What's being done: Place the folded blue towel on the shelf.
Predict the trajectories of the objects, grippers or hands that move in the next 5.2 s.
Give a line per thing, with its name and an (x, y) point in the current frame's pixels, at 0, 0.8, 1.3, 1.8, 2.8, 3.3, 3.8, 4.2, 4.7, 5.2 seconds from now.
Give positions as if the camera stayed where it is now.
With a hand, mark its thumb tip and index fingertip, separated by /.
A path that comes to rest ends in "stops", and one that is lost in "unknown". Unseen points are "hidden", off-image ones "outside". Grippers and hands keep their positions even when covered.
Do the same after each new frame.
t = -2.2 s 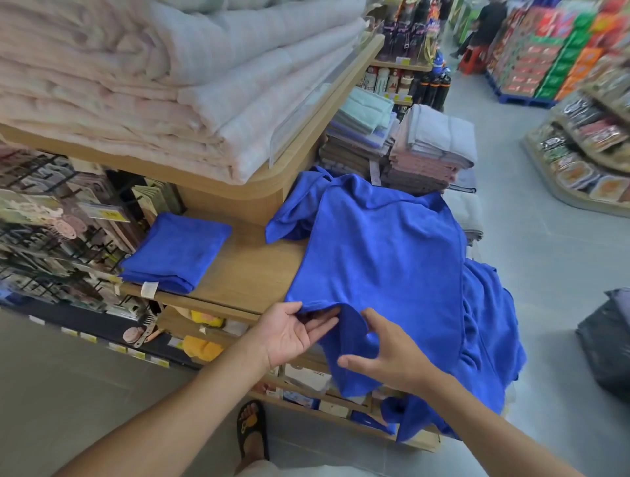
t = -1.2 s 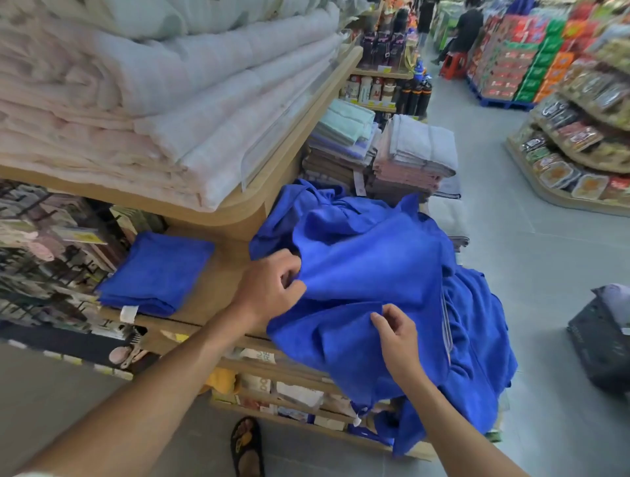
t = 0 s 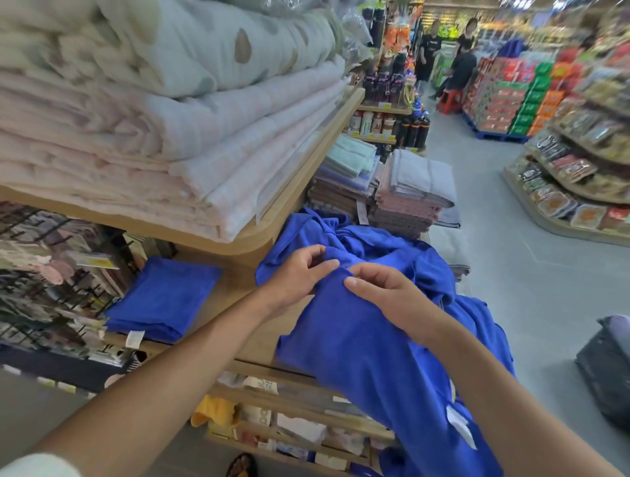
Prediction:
blue towel: (374, 344) (355, 291) (346, 223) (360, 125) (351, 331) (332, 343) (339, 299) (332, 333) (330, 340) (339, 338)
left hand: (337, 261)/(333, 269) (376, 185)/(382, 190) outside/(413, 8) outside (199, 189)/(217, 195) (243, 266)/(249, 268) (237, 241)/(230, 240) (240, 300)/(246, 293) (253, 308)/(265, 297) (303, 329)/(308, 309)
right hand: (342, 280)/(339, 285) (387, 203)/(396, 211) (406, 152)/(413, 168) (448, 145)/(510, 170) (564, 256)/(538, 255) (436, 300)/(431, 310) (427, 234)/(427, 235) (435, 335)/(433, 328) (404, 317)/(408, 300) (401, 329)/(416, 331)

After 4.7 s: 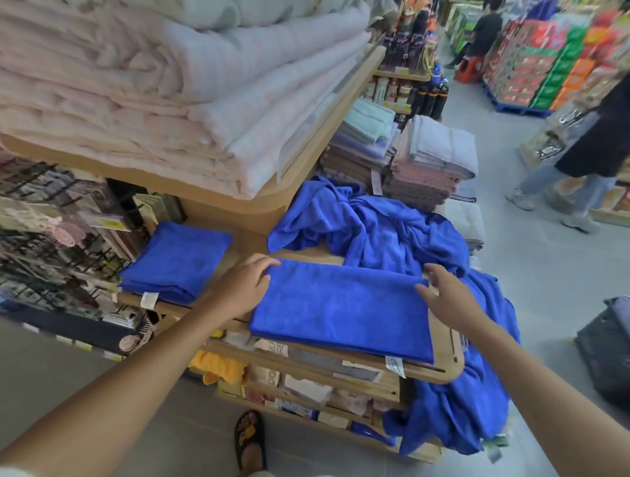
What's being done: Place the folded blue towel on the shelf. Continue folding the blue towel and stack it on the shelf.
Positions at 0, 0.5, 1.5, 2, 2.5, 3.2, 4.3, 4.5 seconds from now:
blue towel: (343, 308) (351, 307) (348, 302) (293, 302) (295, 297) (274, 284) (174, 243) (167, 240)
left hand: (266, 274)/(278, 264) (316, 296)/(321, 277) (339, 294)/(328, 266) (269, 271)/(274, 276) (267, 286)/(260, 264) (259, 267)/(270, 266) (145, 253)/(139, 244) (179, 270)/(175, 252)
right hand: (417, 289)/(422, 273) (414, 300)/(429, 303) (408, 279)/(409, 283) (278, 254)/(293, 254) (332, 285)/(345, 289) (285, 269)/(294, 243) (220, 244)/(218, 238) (273, 269)/(264, 261)

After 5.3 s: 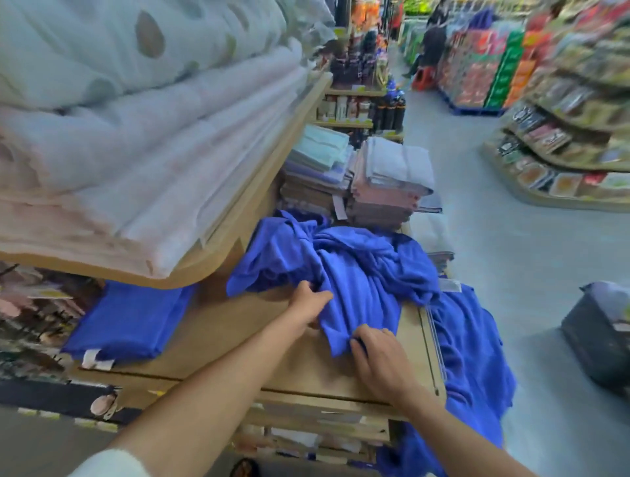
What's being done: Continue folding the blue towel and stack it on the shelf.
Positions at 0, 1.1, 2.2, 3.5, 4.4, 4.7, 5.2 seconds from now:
blue towel: (354, 275) (392, 95) (348, 340) (341, 379) (322, 354) (292, 297) (298, 188)
left hand: (330, 297)/(321, 291) (322, 283)/(339, 283) (247, 334)/(236, 342) (319, 268)/(304, 298) (340, 215)/(329, 253) (351, 38)/(314, 103) outside
right hand: (353, 340)/(358, 350) outside (416, 330)/(399, 324) (333, 305)/(330, 301) (332, 237)/(357, 250) (349, 146)/(342, 158) (380, 201)/(376, 217)

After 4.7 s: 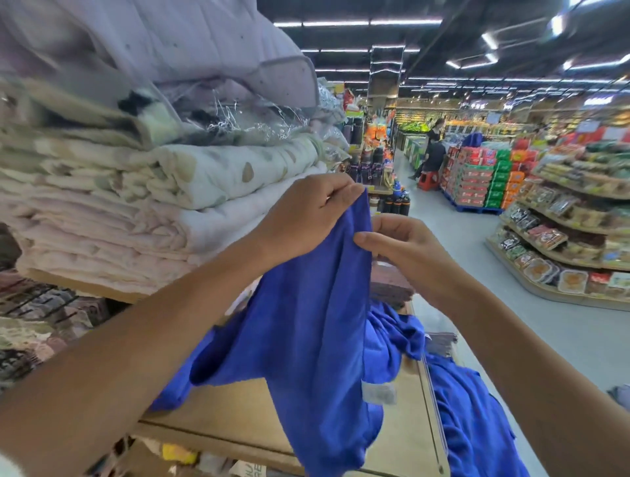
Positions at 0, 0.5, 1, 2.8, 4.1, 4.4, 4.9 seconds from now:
blue towel: (315, 329) (325, 257) (339, 253) (320, 372) (323, 419) (319, 420) (321, 409)
left hand: (357, 184)/(337, 212) (306, 49)/(288, 89) (282, 83)/(269, 120) (231, 311)/(219, 306) (284, 414)/(286, 386) (284, 416)/(285, 385) (301, 415)/(302, 380)
right hand: (356, 235)/(352, 242) (374, 267)/(373, 280) (450, 259)/(452, 266) (398, 296)/(400, 299) (395, 385)/(402, 398) (396, 395)/(402, 407) (382, 419)/(397, 421)

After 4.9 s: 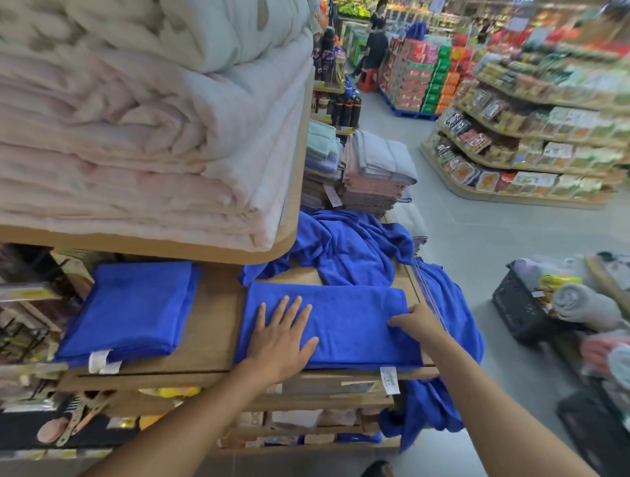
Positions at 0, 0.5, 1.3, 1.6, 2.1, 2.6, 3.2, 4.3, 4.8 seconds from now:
blue towel: (330, 325) (349, 329) (302, 340) (304, 331) (291, 332) (143, 294) (114, 303) (141, 312) (141, 312)
blue towel: hidden hidden hidden hidden hidden hidden hidden (365, 249) (361, 187)
left hand: (315, 335)/(306, 301) (352, 341)/(332, 305) (263, 310)/(266, 300) (276, 327)/(268, 300) (275, 315)/(262, 291) (130, 264)/(136, 264) (89, 304)/(79, 271) (328, 269)/(313, 265) (350, 274)/(339, 256)
right hand: (387, 323)/(402, 322) (404, 304)/(405, 296) (281, 298)/(294, 291) (330, 312)/(348, 312) (307, 319)/(312, 297) (189, 264)/(190, 258) (171, 293)/(176, 282) (364, 256)/(359, 246) (397, 145)/(390, 150)

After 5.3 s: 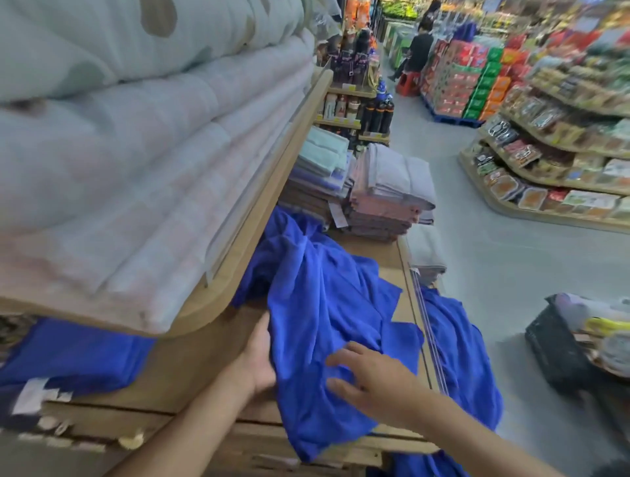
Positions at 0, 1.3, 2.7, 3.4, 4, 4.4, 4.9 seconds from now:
blue towel: (320, 329) (305, 369) (280, 446) outside outside outside outside
left hand: (282, 309)/(297, 316) (235, 363)/(215, 353) (293, 359)/(280, 386) unknown
right hand: (328, 375)/(328, 359) (342, 414)/(342, 430) (302, 392)/(331, 387) (432, 447)/(464, 445) outside outside (454, 448)/(485, 453)

